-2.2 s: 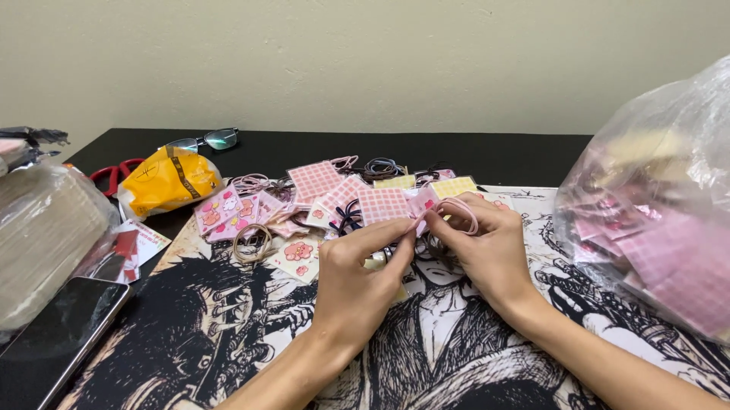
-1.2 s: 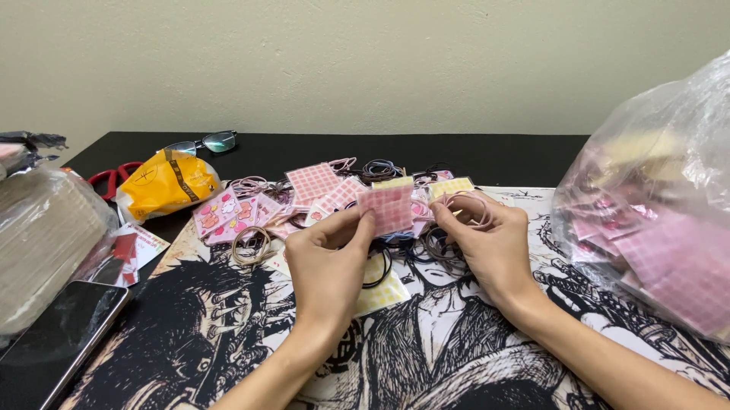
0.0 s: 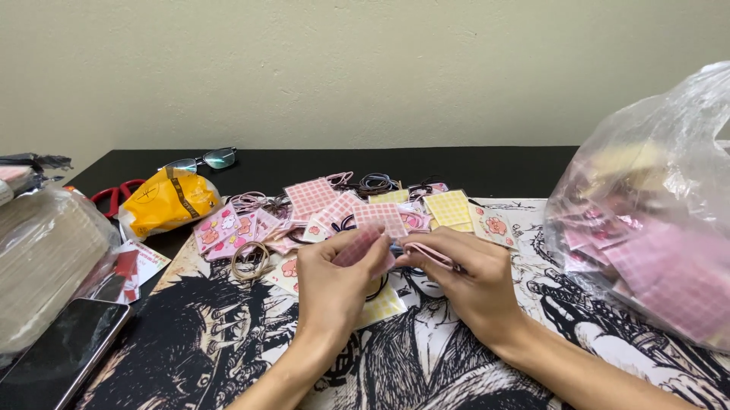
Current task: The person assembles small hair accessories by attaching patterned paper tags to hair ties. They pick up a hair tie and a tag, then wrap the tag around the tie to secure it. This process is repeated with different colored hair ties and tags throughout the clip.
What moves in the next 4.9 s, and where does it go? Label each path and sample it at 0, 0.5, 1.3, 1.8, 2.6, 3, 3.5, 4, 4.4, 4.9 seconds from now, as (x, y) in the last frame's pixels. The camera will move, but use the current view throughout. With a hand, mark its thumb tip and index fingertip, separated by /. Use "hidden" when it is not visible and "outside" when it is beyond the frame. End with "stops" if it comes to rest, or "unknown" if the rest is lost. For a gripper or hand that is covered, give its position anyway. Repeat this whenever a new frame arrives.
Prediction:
pink checkered packet: (360, 245) (372, 247) (380, 252) (382, 253) (372, 249) (380, 253) (391, 241) (387, 236) (398, 243) (403, 235)
light pink hair ties: (429, 254) (427, 241) (428, 232) (428, 238) (419, 228) (425, 240) (432, 231) (425, 225) hidden hidden
left hand: (390, 244)/(386, 231) (403, 253)/(396, 228) (411, 262)/(405, 234) (413, 264)/(406, 234) (406, 256)/(399, 229) (413, 259)/(406, 232) (414, 243)/(405, 229) (405, 232)/(394, 223) (415, 244)/(412, 230) (401, 243)/(399, 230)
right hand: (407, 257)/(402, 238) (420, 243)/(410, 224) (415, 241)/(411, 234) (412, 246)/(408, 236) (414, 240)/(403, 230) (404, 249)/(397, 244) (414, 232)/(408, 237) (413, 232)/(405, 230) (409, 243)/(393, 233) (416, 235)/(395, 232)

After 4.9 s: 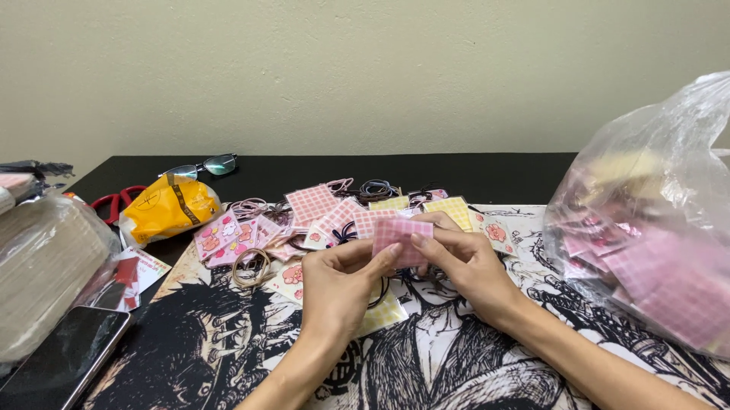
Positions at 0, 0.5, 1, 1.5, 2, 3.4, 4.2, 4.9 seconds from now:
pink checkered packet: (403, 241) (393, 235) (410, 233) (417, 238) (389, 222) (399, 250) (403, 255) (396, 249)
left hand: (401, 250)/(398, 237) (396, 245)/(398, 236) (396, 244)/(394, 230) (400, 251)/(398, 236) (377, 234)/(378, 226) (410, 256)/(414, 250) (412, 260)/(418, 252) (397, 240)/(407, 259)
right hand: (415, 242)/(395, 239) (410, 246)/(397, 261) (415, 239)/(398, 254) (413, 248)/(408, 265) (415, 243)/(407, 218) (438, 214)/(405, 227) (411, 244)/(400, 237) (421, 238)/(415, 230)

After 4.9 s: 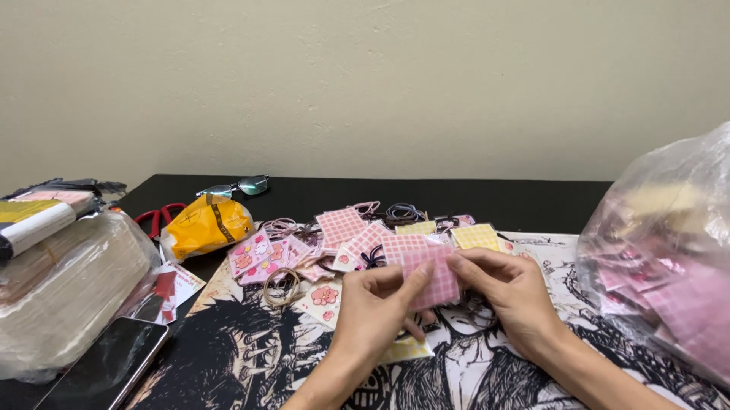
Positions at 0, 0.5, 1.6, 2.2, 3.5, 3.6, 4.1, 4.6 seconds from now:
pink checkered packet: (430, 276) (438, 269) (440, 266) (499, 243) outside hidden hidden hidden
left hand: (433, 267)/(441, 286) (422, 265)/(423, 258) (411, 257)/(412, 250) (496, 340)/(489, 275) (672, 275)/(628, 202) (660, 267)/(625, 198) (447, 250)/(448, 225) (420, 303)/(419, 268)
right hand: (454, 265)/(447, 256) (461, 260)/(454, 249) (460, 250)/(445, 246) (521, 196)/(498, 224) outside outside (582, 169)/(580, 172) (461, 279)/(454, 258)

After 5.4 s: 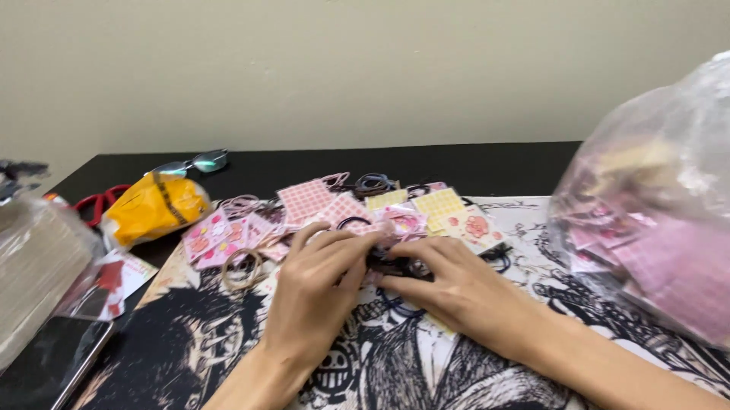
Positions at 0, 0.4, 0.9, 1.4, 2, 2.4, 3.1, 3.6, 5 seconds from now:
salmon checkered cartoon packet: (382, 231) (389, 240) (393, 251) (407, 272) (366, 225) (392, 249) (396, 234) (403, 243) (392, 236)
navy blue hair tie: (401, 305) (418, 300) (480, 222) (485, 212) (470, 226) (473, 249) (443, 276) (428, 279) (381, 331)
left hand: (373, 268)/(381, 231) (382, 264)/(381, 222) (393, 254)/(390, 240) (396, 265)/(393, 234) (358, 237)/(335, 185) (391, 251)/(390, 224) (391, 256)/(386, 209) (393, 262)/(393, 218) (370, 260)/(348, 183)
right hand: (408, 302)/(378, 278) (406, 287)/(404, 270) (471, 208)/(465, 183) (500, 196)/(498, 188) (469, 202)/(473, 204) (453, 217)/(447, 212) (430, 239)/(461, 162) (429, 244)/(443, 177) (415, 281)/(398, 248)

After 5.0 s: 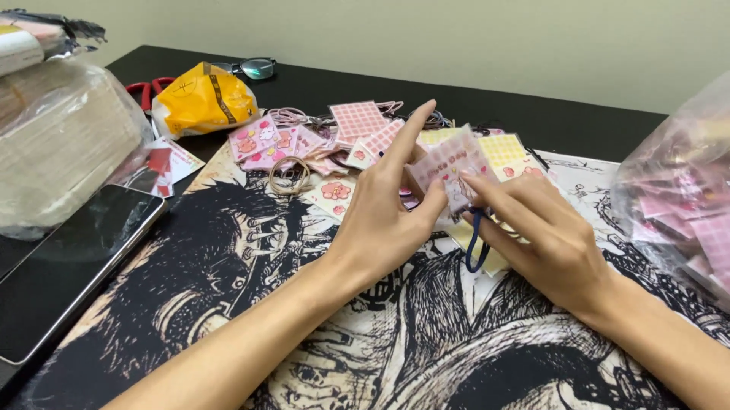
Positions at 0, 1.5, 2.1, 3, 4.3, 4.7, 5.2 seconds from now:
salmon checkered cartoon packet: (452, 172) (467, 172) (448, 181) (453, 175) (450, 179) (472, 185) (474, 200)
navy blue hair tie: (477, 240) (490, 244) (484, 255) (485, 232) (501, 219) (507, 205) (506, 208)
left hand: (440, 184)/(431, 96) (436, 193)/(450, 161) (446, 174)/(432, 140) (461, 201)/(459, 156) (461, 205)/(461, 155) (480, 200)/(485, 184) (492, 206)/(466, 147)
right hand: (475, 218)/(473, 177) (483, 218)/(470, 204) (473, 233)/(460, 217) (481, 211)/(472, 197) (489, 202)/(477, 185) (490, 187)/(484, 180) (487, 188)/(481, 170)

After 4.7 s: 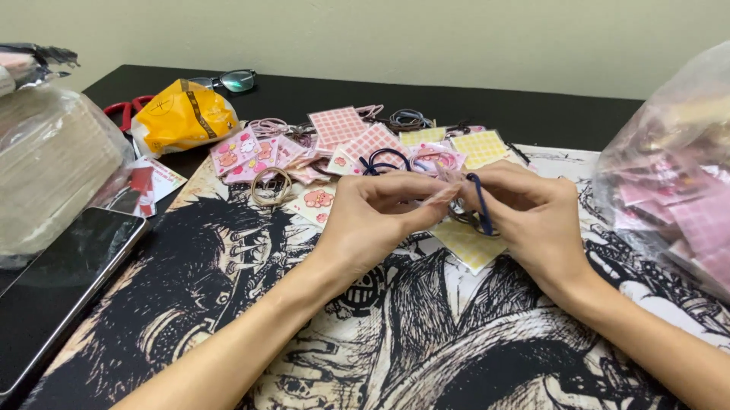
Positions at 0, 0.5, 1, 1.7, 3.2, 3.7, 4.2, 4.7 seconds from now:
salmon checkered cartoon packet: (445, 188) (447, 203) (440, 201) (436, 188) (444, 169) (409, 190) (398, 187) (407, 194)
navy blue hair tie: (481, 205) (480, 209) (472, 214) (464, 216) (505, 196) (486, 209) (487, 235) (471, 214)
left hand: (451, 202)/(456, 187) (461, 209)/(438, 150) (439, 200)/(435, 151) (444, 200)/(434, 143) (427, 182)/(421, 128) (446, 191)/(451, 184) (430, 182)/(436, 198) (443, 189)/(442, 170)
right hand: (464, 188)/(458, 181) (459, 190)/(453, 172) (453, 199)/(450, 173) (452, 197)/(447, 177) (481, 170)/(468, 170) (461, 188)/(450, 177) (442, 219)/(449, 196) (449, 201)/(442, 180)

